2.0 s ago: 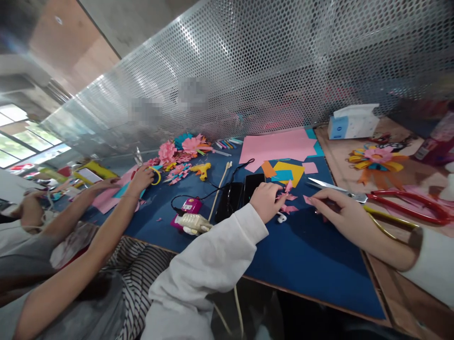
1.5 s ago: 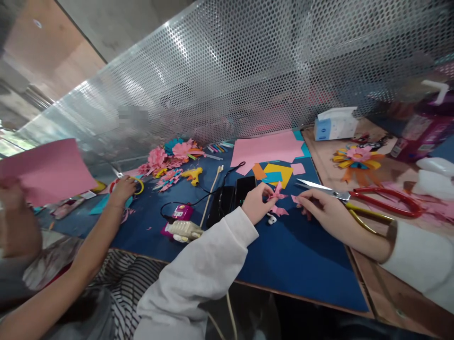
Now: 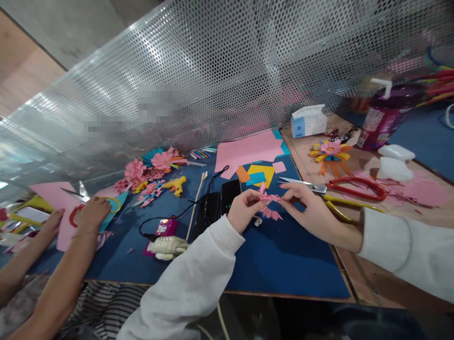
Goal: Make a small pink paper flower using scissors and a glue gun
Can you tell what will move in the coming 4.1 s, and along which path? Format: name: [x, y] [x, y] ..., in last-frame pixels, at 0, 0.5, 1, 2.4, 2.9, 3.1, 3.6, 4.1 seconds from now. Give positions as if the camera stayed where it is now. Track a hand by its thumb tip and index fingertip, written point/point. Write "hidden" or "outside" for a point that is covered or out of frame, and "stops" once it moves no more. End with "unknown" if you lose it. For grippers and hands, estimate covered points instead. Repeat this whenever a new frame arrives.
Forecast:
right hand: [281, 201]/[279, 188] [281, 200]/[281, 186] [282, 200]/[281, 188] [280, 202]/[281, 190] [280, 203]/[280, 189] [277, 203]/[277, 195] [277, 205]/[278, 209] [277, 203]/[278, 211]

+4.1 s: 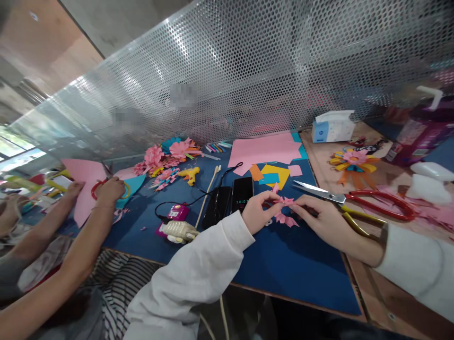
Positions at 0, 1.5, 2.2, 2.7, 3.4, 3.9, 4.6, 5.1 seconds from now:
right hand: [292, 205]/[291, 213] [290, 208]/[288, 209] [292, 205]/[294, 208] [290, 207]/[293, 215] [289, 208]/[291, 215] [291, 207]/[293, 214] [291, 203]/[290, 204] [291, 200]/[294, 210]

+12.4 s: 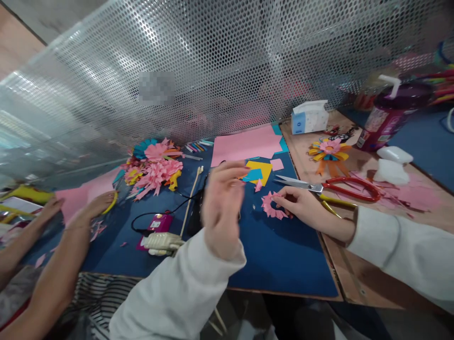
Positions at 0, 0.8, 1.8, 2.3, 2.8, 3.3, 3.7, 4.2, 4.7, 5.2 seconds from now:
small pink paper flower ring: [275, 205] [279, 211] [274, 211] [276, 210] [275, 212] [279, 214] [279, 214] [271, 209] [251, 187] [250, 189]
yellow glue gun: [174, 179] [174, 179] [174, 179] [196, 172] [223, 162] [259, 150] [312, 155] [315, 176] [297, 191] [303, 192]
right hand: [271, 197]/[277, 205] [274, 201]/[280, 209] [271, 201]/[279, 209] [272, 199]/[278, 207] [269, 203]/[271, 208] [268, 173]/[259, 177] [292, 161]/[291, 161] [292, 189]/[294, 197] [280, 201]/[281, 208] [286, 203]/[286, 209]

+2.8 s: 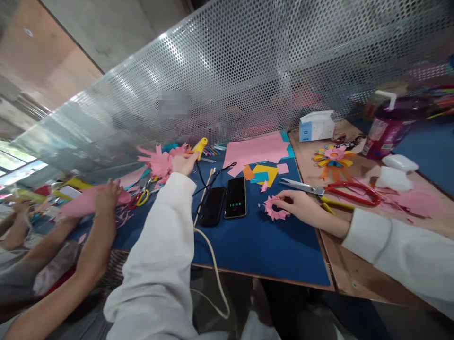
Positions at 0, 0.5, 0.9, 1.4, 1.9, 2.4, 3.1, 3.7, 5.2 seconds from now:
small pink paper flower ring: [276, 208] [280, 210] [280, 210] [273, 204] [255, 184] [254, 185] [256, 187] [255, 185] [251, 180]
yellow glue gun: [232, 163] [263, 153] [309, 159] [310, 176] [296, 189] [299, 190] [296, 192] [295, 192] [300, 162]
right hand: [272, 200]/[274, 206] [270, 172]/[264, 176] [292, 163]/[291, 163] [289, 186]/[292, 194] [281, 197]/[282, 204] [285, 199]/[285, 205] [284, 201]/[285, 209] [283, 202]/[287, 210] [288, 175]/[291, 186]

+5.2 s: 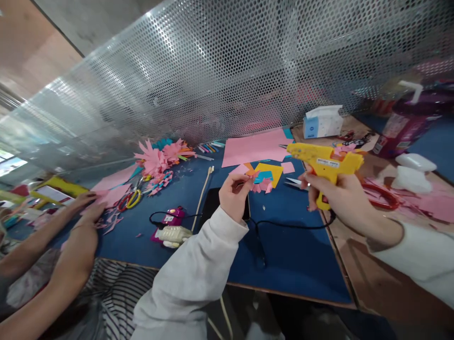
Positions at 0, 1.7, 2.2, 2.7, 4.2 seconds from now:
small pink paper flower ring: [260, 183] [244, 260] [221, 253] [243, 179] [264, 190]
yellow glue gun: [325, 163] [216, 151] [189, 176] [194, 175] [194, 175]
small folded pink paper petal: hidden hidden [266, 190] hidden [267, 174]
left hand: [253, 179]/[247, 179] [249, 241]/[254, 232] [225, 230]/[229, 223] [243, 177]/[240, 177] [258, 183]/[251, 184]
right hand: [303, 178]/[305, 189] [200, 147]/[203, 159] [186, 179]/[189, 176] unknown

